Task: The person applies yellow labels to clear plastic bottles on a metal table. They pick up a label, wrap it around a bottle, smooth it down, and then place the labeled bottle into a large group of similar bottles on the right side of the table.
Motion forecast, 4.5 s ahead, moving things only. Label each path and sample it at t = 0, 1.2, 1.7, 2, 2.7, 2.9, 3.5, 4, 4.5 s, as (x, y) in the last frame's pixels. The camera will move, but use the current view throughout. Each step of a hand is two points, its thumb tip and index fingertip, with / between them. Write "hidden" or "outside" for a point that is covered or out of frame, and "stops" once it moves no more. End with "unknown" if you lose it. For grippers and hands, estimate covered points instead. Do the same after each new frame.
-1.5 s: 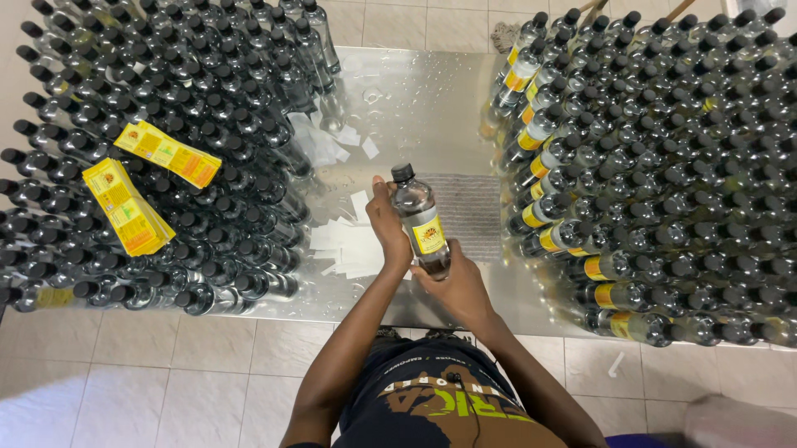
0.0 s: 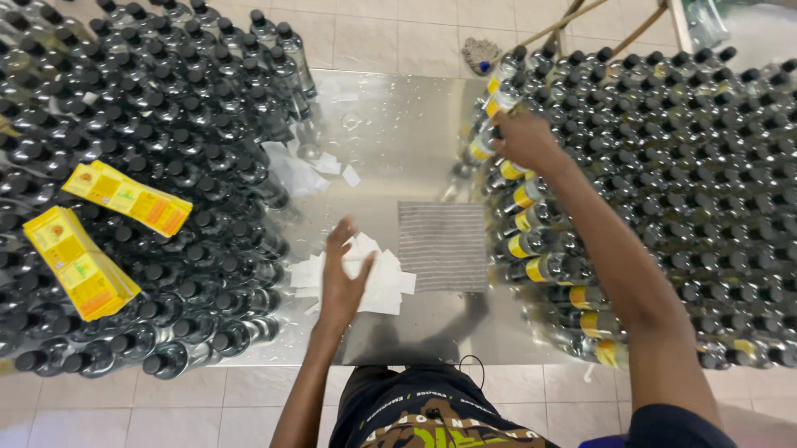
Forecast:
clear bottle with black cap and yellow label: (484, 142) (499, 126) stops
clear bottle with black cap: hidden (256, 196) (269, 192) (264, 180) (447, 248) (443, 250) (459, 248) stops
yellow bottle label: (128, 198) (128, 198) (128, 198) (133, 197) (173, 211) (340, 239) (456, 261) (452, 270) (454, 269)
left hand: (375, 254)/(347, 218) (190, 240)/(183, 223) (179, 238)/(149, 208) (173, 236)/(173, 224) (164, 234)/(160, 230) (304, 235)/(289, 220) (426, 258)/(420, 242) (427, 260)/(425, 251) (444, 268)/(445, 256)
right hand: (492, 144)/(498, 121) (562, 315)/(555, 313) (279, 196)/(277, 155) (252, 200)/(259, 169) (432, 235)/(451, 236) (431, 235)/(457, 230) (429, 268)/(442, 241) (435, 274)/(438, 250) (446, 268)/(444, 254)

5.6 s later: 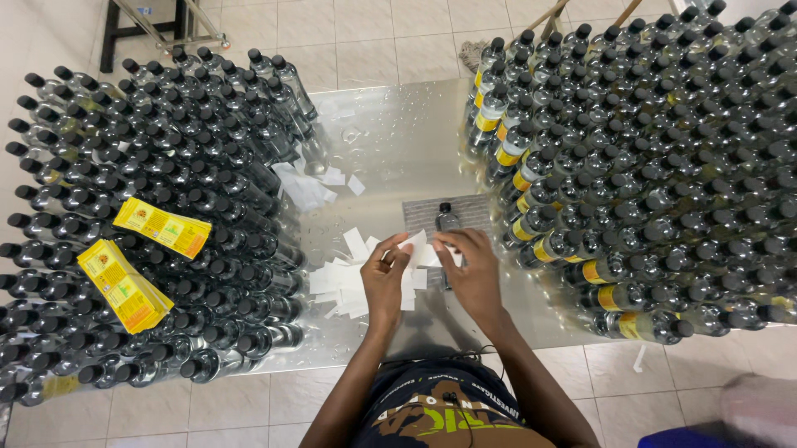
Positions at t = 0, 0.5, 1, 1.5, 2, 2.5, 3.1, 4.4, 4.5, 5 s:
yellow bottle label: (423, 251) (427, 262) (427, 262) (407, 249) (434, 279) (448, 264) (451, 279) (440, 262) (439, 261) (451, 263)
white label backing strip: hidden hidden hidden hidden hidden hidden hidden (395, 249) (391, 246) (432, 234)
left hand: (408, 248)/(403, 235) (421, 250)/(426, 237) (422, 249)/(431, 238) (389, 241)/(387, 225) (431, 262)/(418, 230) (438, 264)/(439, 253) (427, 259)/(435, 258) (412, 231)/(427, 241) (409, 231)/(421, 244) (435, 270)/(449, 258)
right hand: (437, 244)/(436, 235) (434, 240)/(432, 233) (441, 240)/(437, 236) (476, 259)/(472, 256) (439, 255)/(435, 250) (453, 253)/(452, 252) (454, 261)/(448, 258) (472, 264)/(465, 262) (474, 264)/(465, 263) (483, 257)/(473, 256)

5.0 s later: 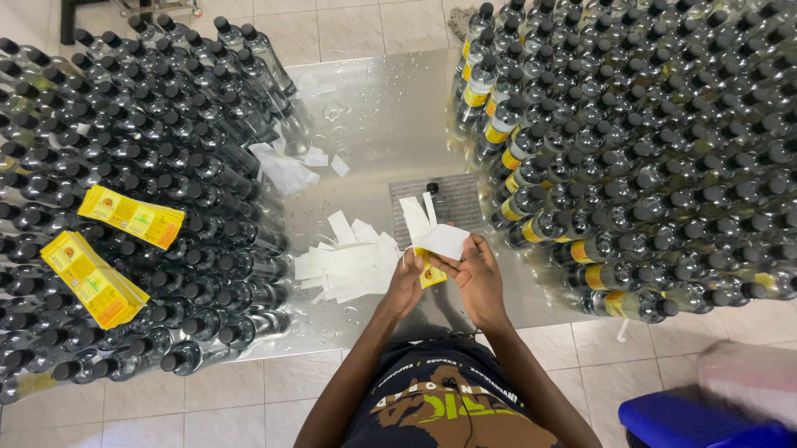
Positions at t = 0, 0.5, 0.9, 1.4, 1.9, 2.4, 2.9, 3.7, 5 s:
yellow bottle label: (436, 246) (423, 251) (422, 252) (416, 254) (425, 259) (476, 253) (468, 243) (478, 239) (446, 247)
white label backing strip: (416, 217) (390, 216) (384, 222) (381, 241) (356, 248) (317, 251) (311, 243) stops
left hand: (420, 254)/(435, 241) (393, 218)/(422, 226) (379, 232)/(400, 213) (367, 234)/(376, 224) (364, 240)/(349, 235) (349, 247)/(305, 247) (428, 241)/(438, 231) (472, 264)/(464, 240) (436, 256)/(424, 251)
right hand: (469, 239)/(459, 239) (455, 253)/(449, 254) (456, 251)/(447, 252) (457, 260)/(449, 263) (474, 271)/(467, 271) (509, 251)/(500, 247) (514, 239)/(505, 235) (497, 235)/(488, 226) (460, 245)/(462, 244)

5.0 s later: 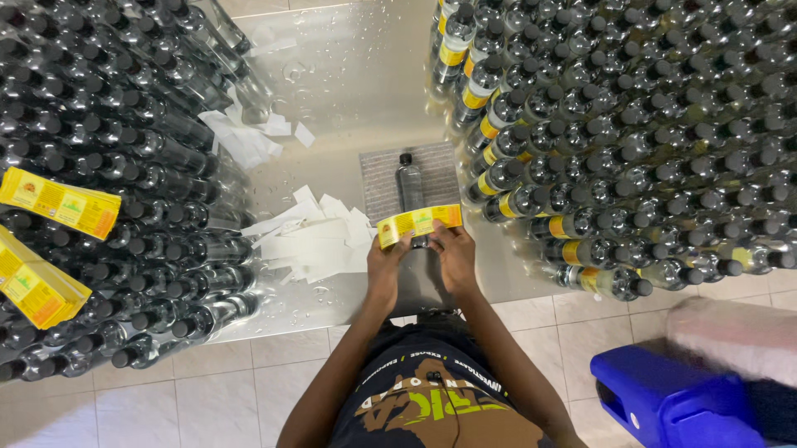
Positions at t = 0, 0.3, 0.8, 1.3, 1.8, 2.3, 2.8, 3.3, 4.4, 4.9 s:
clear bottle with black cap: (411, 199) (411, 199) (411, 199) (411, 199) (411, 199) (411, 199) (411, 199) (410, 201) (376, 263) (393, 275)
yellow bottle label: (420, 223) (414, 215) (413, 202) (412, 201) (412, 200) (412, 200) (411, 200) (409, 200) (399, 249) (415, 259)
left hand: (408, 235)/(398, 227) (399, 212)/(396, 219) (398, 200)/(394, 206) (397, 200)/(393, 206) (397, 200)/(395, 207) (398, 198)/(395, 205) (400, 198)/(395, 205) (402, 197)/(394, 202) (365, 191)/(368, 158) (382, 200)/(386, 162)
right hand: (435, 221)/(438, 219) (430, 212)/(434, 214) (427, 198)/(432, 198) (426, 197)/(432, 199) (427, 197)/(433, 198) (426, 196)/(432, 199) (424, 197)/(431, 199) (419, 199)/(433, 199) (429, 262)/(395, 235) (399, 229)/(385, 194)

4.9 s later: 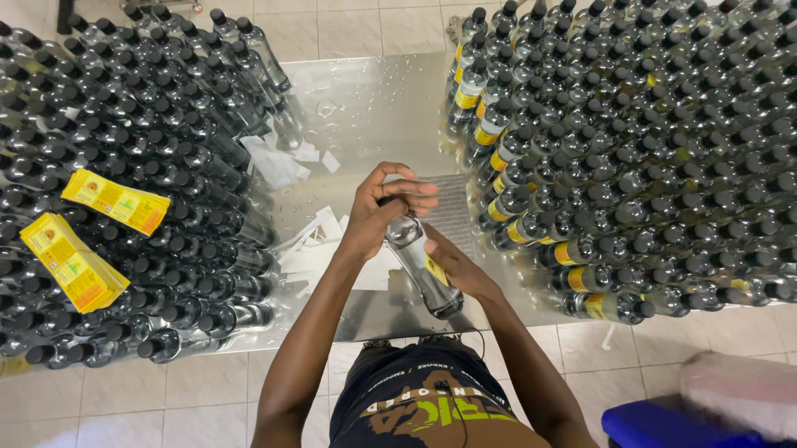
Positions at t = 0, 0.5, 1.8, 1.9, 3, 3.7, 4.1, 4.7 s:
clear bottle with black cap: (421, 259) (424, 264) (425, 224) (425, 224) (411, 243) (411, 236) (421, 235) (441, 175)
yellow bottle label: (433, 265) (434, 274) (434, 232) (435, 233) (421, 239) (415, 244) (423, 241) (440, 186)
left hand: (406, 209)/(412, 175) (420, 212)/(429, 182) (408, 183)/(410, 155) (406, 182)/(407, 153) (369, 192)/(389, 199) (366, 196)/(408, 202) (428, 223)/(399, 190) (453, 201)/(430, 149)
right hand: (420, 235)/(407, 208) (458, 218)/(421, 203) (411, 244)/(460, 185) (416, 243)/(459, 193) (412, 288)/(410, 282) (404, 285)/(431, 250) (420, 276)/(424, 251) (444, 168)/(449, 156)

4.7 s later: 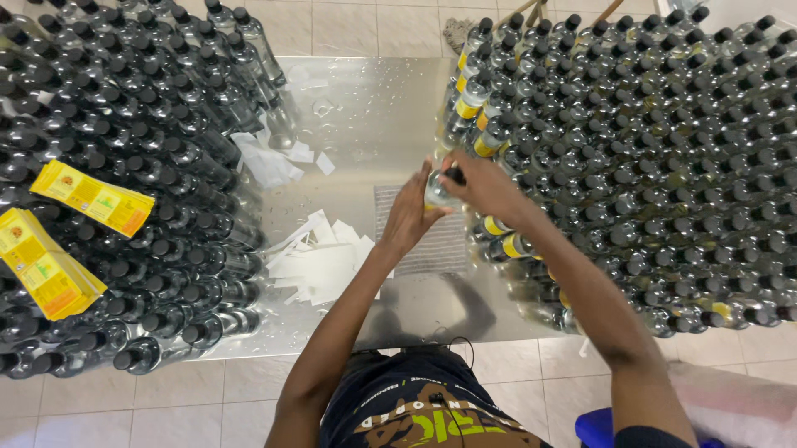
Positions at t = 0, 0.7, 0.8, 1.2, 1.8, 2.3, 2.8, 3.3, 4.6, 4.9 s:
clear bottle with black cap: (440, 192) (463, 115) (463, 128) stops
yellow bottle label: (435, 199) (458, 140) (461, 132) stops
clear bottle with black cap: hidden hidden hidden (239, 237) (414, 230) stops
yellow bottle label: (93, 197) (93, 197) (93, 197) (85, 202) (84, 218) (352, 224) (400, 243) (414, 253) (400, 278) (400, 275)
left hand: (449, 216)/(428, 163) (280, 313)/(277, 297) (255, 315)/(251, 301) (138, 245)/(118, 219) (82, 239)/(76, 232) (309, 231)/(299, 224) (387, 253)/(379, 238) (397, 250)/(394, 241) (386, 252)/(384, 229) (390, 256)/(377, 229)
right hand: (441, 183)/(446, 170) (446, 136)/(448, 119) (381, 168)/(374, 148) (239, 254)/(228, 224) (400, 225)/(429, 217) (394, 230)/(401, 210) (392, 255)/(398, 228) (407, 261)/(417, 235) (424, 259)/(423, 243) (423, 254)/(418, 247)

